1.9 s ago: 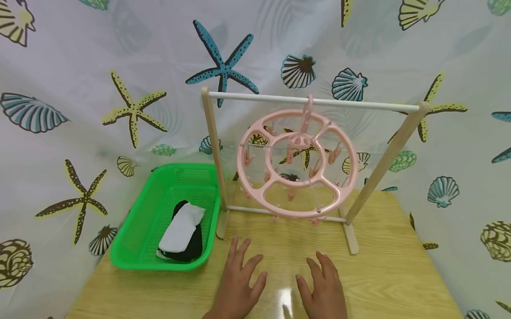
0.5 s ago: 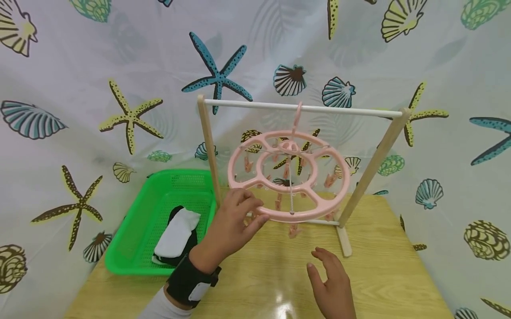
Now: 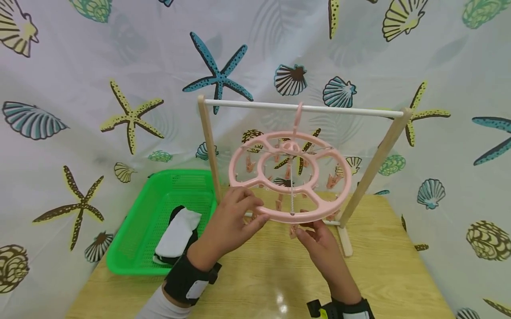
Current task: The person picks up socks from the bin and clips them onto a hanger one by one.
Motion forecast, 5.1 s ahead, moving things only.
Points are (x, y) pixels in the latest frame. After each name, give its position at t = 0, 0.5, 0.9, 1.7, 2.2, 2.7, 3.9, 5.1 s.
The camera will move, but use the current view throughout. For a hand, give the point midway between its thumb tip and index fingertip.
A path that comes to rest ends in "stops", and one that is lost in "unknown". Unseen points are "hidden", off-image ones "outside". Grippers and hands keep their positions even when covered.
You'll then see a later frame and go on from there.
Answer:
white sock: (178, 233) (178, 233) (178, 233) (178, 233) (184, 232) (183, 232) (192, 225) (281, 269)
left hand: (267, 211) (267, 213) (266, 215) (193, 202) (185, 210) (186, 210) (201, 206) (278, 251)
right hand: (296, 217) (291, 221) (293, 218) (295, 225) (296, 225) (296, 224) (300, 226) (295, 230)

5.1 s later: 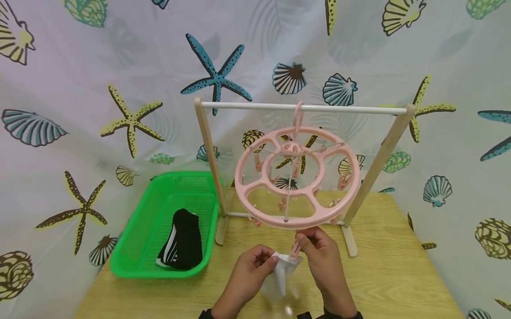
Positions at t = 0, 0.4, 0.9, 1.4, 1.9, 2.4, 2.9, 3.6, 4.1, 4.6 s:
white sock: (280, 273) (284, 272) (280, 272) (259, 237) stops
left hand: (279, 252) (283, 248) (282, 247) (274, 229) (281, 224) (278, 225) (270, 222) (257, 216) (255, 213) (249, 209)
right hand: (296, 231) (296, 231) (291, 237) (289, 238) (289, 239) (299, 240) (336, 228) (306, 225) (304, 229) (302, 227)

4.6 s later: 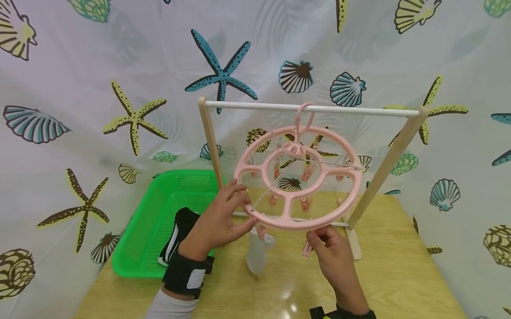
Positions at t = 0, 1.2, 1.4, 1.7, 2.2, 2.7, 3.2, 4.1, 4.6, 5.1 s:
black sock: (186, 226) (191, 241) (191, 239) (191, 240) (191, 240) (196, 226) (226, 235) (296, 268) (303, 276) (302, 273)
left hand: (253, 211) (189, 212) (188, 207) (192, 206) (190, 212) (199, 197) (229, 226) (292, 249) (298, 255) (296, 251)

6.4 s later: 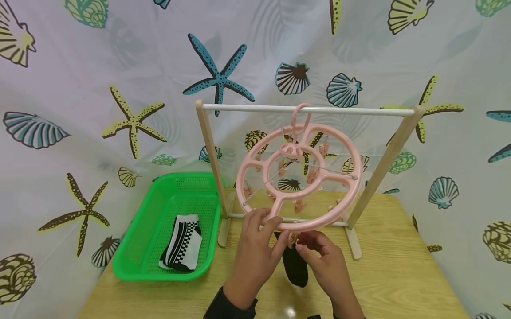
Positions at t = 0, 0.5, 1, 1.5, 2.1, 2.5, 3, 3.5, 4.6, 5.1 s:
pink round clip hanger: (298, 172) (298, 175) (299, 177) (294, 177) (294, 178) (295, 178) (290, 177) (286, 175) (291, 174) (291, 172)
left hand: (286, 224) (282, 223) (276, 223) (270, 221) (268, 222) (266, 223) (265, 221) (260, 221) (189, 221) (196, 215)
right hand: (297, 235) (341, 219) (323, 214) (319, 220) (310, 228) stops

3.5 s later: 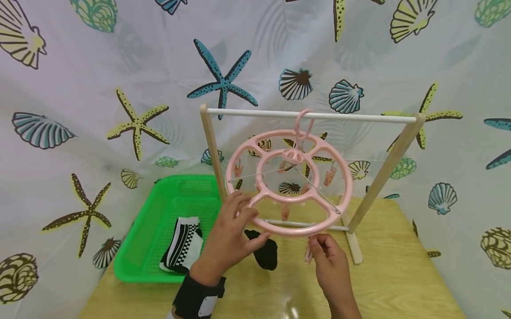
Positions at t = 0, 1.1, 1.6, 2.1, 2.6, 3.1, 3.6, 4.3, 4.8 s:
black and white checkered sock: (182, 245) (186, 247) (190, 245) (202, 233) (238, 242) (284, 271) (295, 268) (296, 268) (277, 259)
left hand: (263, 223) (191, 223) (198, 217) (213, 213) (237, 235) (282, 259) (296, 253) (292, 246) (294, 227)

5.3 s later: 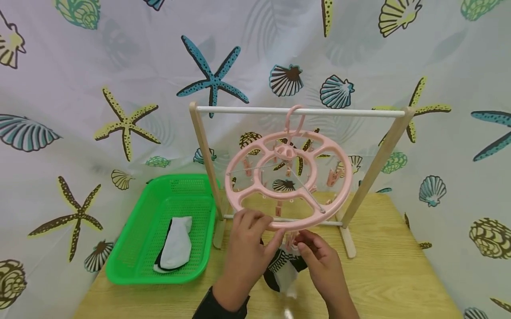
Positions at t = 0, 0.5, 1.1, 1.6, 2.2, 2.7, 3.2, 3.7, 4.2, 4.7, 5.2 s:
white sock: (176, 244) (176, 244) (176, 244) (176, 244) (176, 244) (176, 244) (179, 243) (180, 243) (185, 239) (202, 240) (264, 269)
left hand: (279, 224) (271, 221) (264, 218) (258, 214) (249, 207) (195, 198) unknown
right hand: (297, 232) (339, 218) (318, 207) (316, 224) (311, 232) stops

